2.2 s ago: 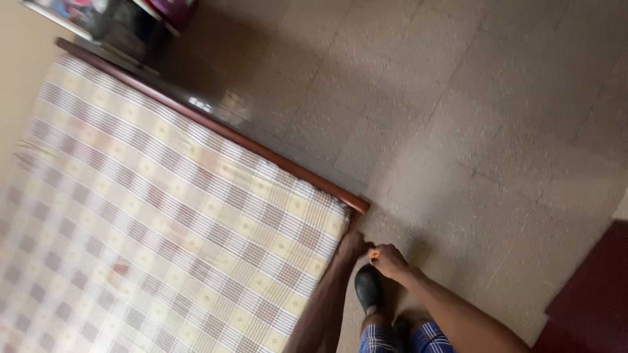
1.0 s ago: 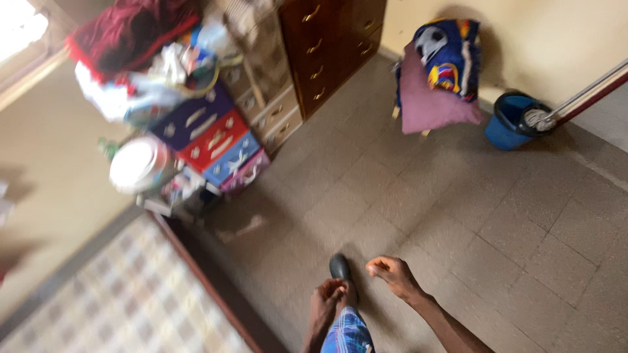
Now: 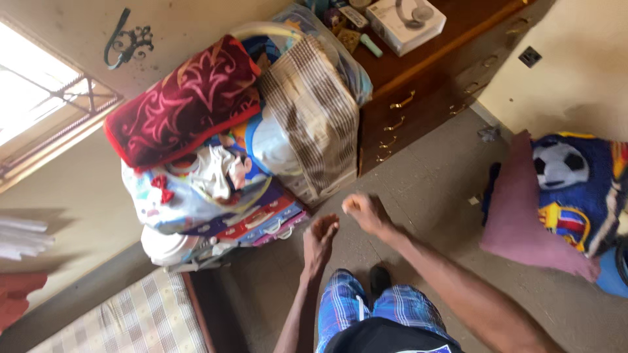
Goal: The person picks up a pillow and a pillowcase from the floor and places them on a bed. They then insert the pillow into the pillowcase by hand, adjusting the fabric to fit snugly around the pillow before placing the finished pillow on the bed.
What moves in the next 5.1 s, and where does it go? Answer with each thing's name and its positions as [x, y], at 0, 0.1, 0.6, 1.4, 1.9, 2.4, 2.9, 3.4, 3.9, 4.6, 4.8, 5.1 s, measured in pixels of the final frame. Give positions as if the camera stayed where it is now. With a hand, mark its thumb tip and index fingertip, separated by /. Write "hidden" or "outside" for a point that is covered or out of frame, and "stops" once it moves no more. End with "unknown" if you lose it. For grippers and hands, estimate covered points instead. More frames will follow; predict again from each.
pink pillow: [518, 216] [518, 216] [518, 216] [518, 216] [518, 216] [510, 208] [543, 205] [597, 199] [529, 223] [519, 264] [493, 315] outside
beige checked pillowcase: [314, 118] [314, 118] [306, 107] [441, 191] [487, 235] [477, 224] [507, 225] [550, 245] [510, 270] [521, 315] outside outside
blue soccer-print blanket: [577, 188] [577, 188] [577, 188] [577, 188] [577, 185] [565, 189] [595, 189] outside [584, 190] [540, 205] stops
left hand: [336, 224]/[333, 217] [328, 193]/[326, 186] [313, 123]/[313, 119] [496, 202]/[496, 191] [512, 205]/[514, 210] [510, 197]/[498, 187] [554, 197]/[548, 199] [623, 208]/[617, 199] [556, 226]/[543, 221] [546, 277]/[520, 273] outside/[515, 341] outside
right hand: [343, 206]/[346, 209] [331, 164]/[333, 166] [314, 49]/[318, 46] [508, 195]/[506, 192] [560, 213]/[582, 209] [571, 194]/[617, 189] outside outside outside [544, 245]/[538, 240] [522, 274]/[509, 276] [467, 332]/[453, 333]

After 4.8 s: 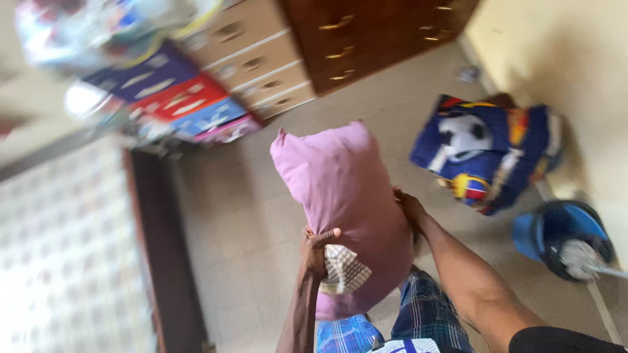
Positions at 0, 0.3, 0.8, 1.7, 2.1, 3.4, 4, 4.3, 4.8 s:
pink pillow: [348, 216] [268, 261] [145, 305] [56, 284] [55, 279] stops
beige checked pillowcase: [343, 269] [243, 351] outside [85, 341] [68, 325] outside outside outside outside
left hand: [337, 232]/[327, 221] [233, 308]/[230, 292] outside [63, 338]/[64, 350] [42, 324]/[48, 323] outside outside outside outside
right hand: [393, 188]/[388, 192] [308, 218]/[303, 221] [164, 255]/[166, 258] [32, 256]/[37, 252] [40, 277]/[47, 276] outside outside outside outside

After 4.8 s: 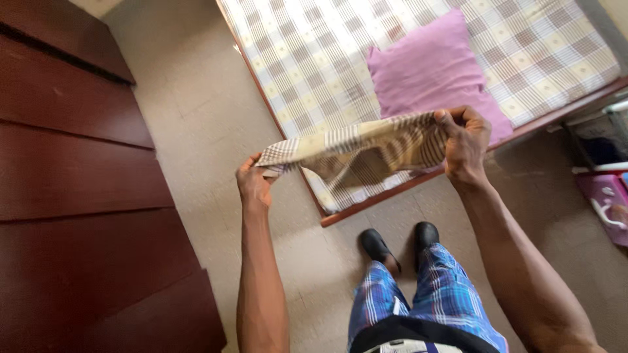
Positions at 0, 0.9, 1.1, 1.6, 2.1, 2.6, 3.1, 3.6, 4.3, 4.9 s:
pink pillow: [435, 76] [435, 76] [435, 76] [430, 91] [375, 91] [276, 89] [265, 33] outside outside outside
beige checked pillowcase: [358, 152] [383, 154] [391, 147] [378, 151] [316, 135] [232, 123] [215, 47] [223, 11] outside outside
left hand: [265, 160]/[266, 152] [359, 155]/[363, 146] [375, 149]/[378, 146] [356, 158]/[360, 153] [282, 127]/[281, 136] [230, 85]/[223, 59] [230, 7]/[234, 5] outside outside outside
right hand: [438, 111]/[440, 121] [427, 146]/[427, 141] [458, 95]/[467, 92] [442, 55]/[448, 60] [389, 96]/[390, 88] [319, 86]/[315, 89] [289, 45]/[299, 28] outside outside outside

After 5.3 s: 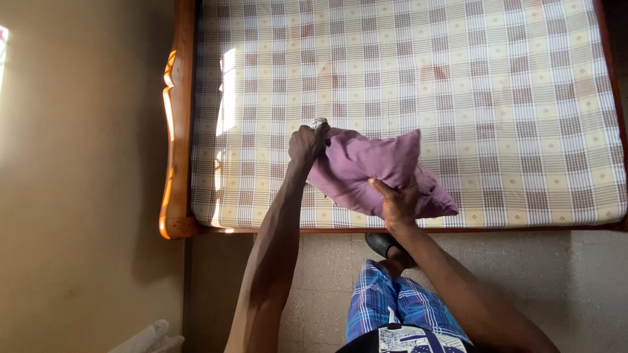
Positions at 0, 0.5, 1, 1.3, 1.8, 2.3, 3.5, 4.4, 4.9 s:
pink pillow: [378, 174] [367, 178] [343, 166] [336, 168] [346, 160] [323, 174] [299, 177] [301, 185] [316, 178]
beige checked pillowcase: [320, 129] [289, 166] [287, 165] [303, 109] [294, 111] [273, 140] [284, 107] [287, 102] [282, 100]
left hand: [324, 124]/[313, 142] [275, 142]/[269, 157] [301, 123]/[301, 130] [304, 110]/[298, 126] [293, 135]/[294, 143] [275, 167]/[278, 168] [266, 94]/[259, 89] [265, 126]/[263, 126] [247, 106]/[247, 113]
right hand: [372, 181]/[387, 171] [391, 183]/[401, 173] [347, 167]/[359, 162] [297, 156]/[306, 154] [313, 126]/[309, 127] [312, 148]/[314, 143] [289, 154]/[311, 150] [285, 167]/[294, 161] [326, 168]/[331, 160]

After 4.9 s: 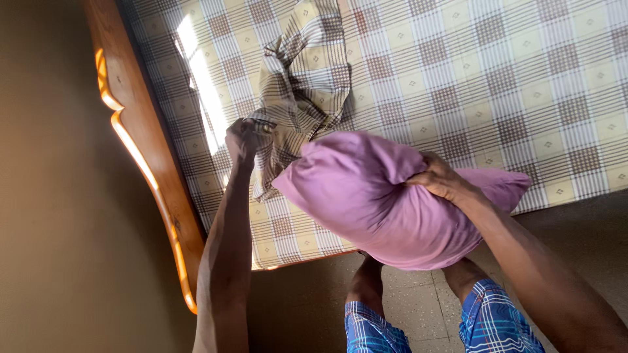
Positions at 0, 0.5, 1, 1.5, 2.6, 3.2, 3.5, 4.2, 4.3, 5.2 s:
pink pillow: [391, 201] [408, 190] [420, 215] [435, 216] [457, 170] [462, 155] [471, 146] [455, 152] [460, 150] [394, 181]
beige checked pillowcase: [299, 93] [310, 80] [359, 120] [376, 113] [410, 72] [384, 82] [389, 93] [382, 96] [384, 97] [353, 86]
left hand: [249, 120]/[252, 130] [297, 104]/[296, 115] [406, 191]/[414, 181] [406, 178]/[415, 168] [333, 139]/[340, 145] [369, 137]/[368, 125] [393, 162]/[390, 178] [372, 147]/[372, 154] [368, 149]/[378, 146] [312, 174]/[306, 173]
right hand: [404, 184]/[404, 166] [421, 177]/[421, 154] [385, 168]/[381, 153] [406, 145]/[416, 127] [490, 94]/[492, 84] [398, 154]/[392, 134] [375, 96]/[376, 86] [431, 87]/[439, 81] [432, 92]/[432, 86] [336, 195]/[334, 192]

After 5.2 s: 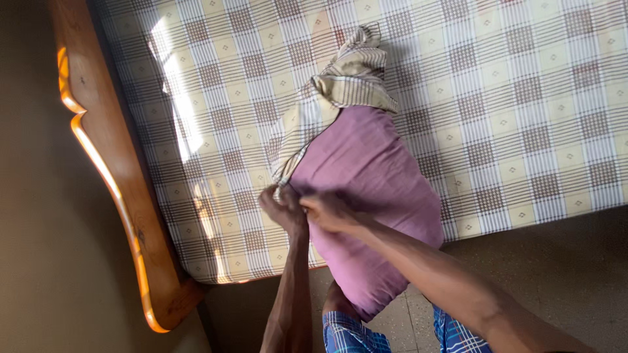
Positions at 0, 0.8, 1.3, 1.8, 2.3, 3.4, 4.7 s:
pink pillow: [365, 201] [364, 197] [364, 197] [361, 202] [361, 209] [363, 210] [376, 172]
beige checked pillowcase: [329, 103] [331, 95] [304, 64] [300, 74] [302, 68] [335, 117] [310, 109]
left hand: [284, 189]/[278, 188] [306, 155]/[307, 144] [310, 151]/[315, 136] [316, 128]/[319, 128] [332, 116]/[317, 87] [283, 202]/[291, 194] [327, 213]/[326, 219]
right hand: [308, 212]/[306, 208] [371, 90]/[377, 94] [303, 34]/outside [350, 133]/[358, 130] [337, 154]/[339, 145] [363, 109]/[379, 96] [317, 133]/[322, 118]

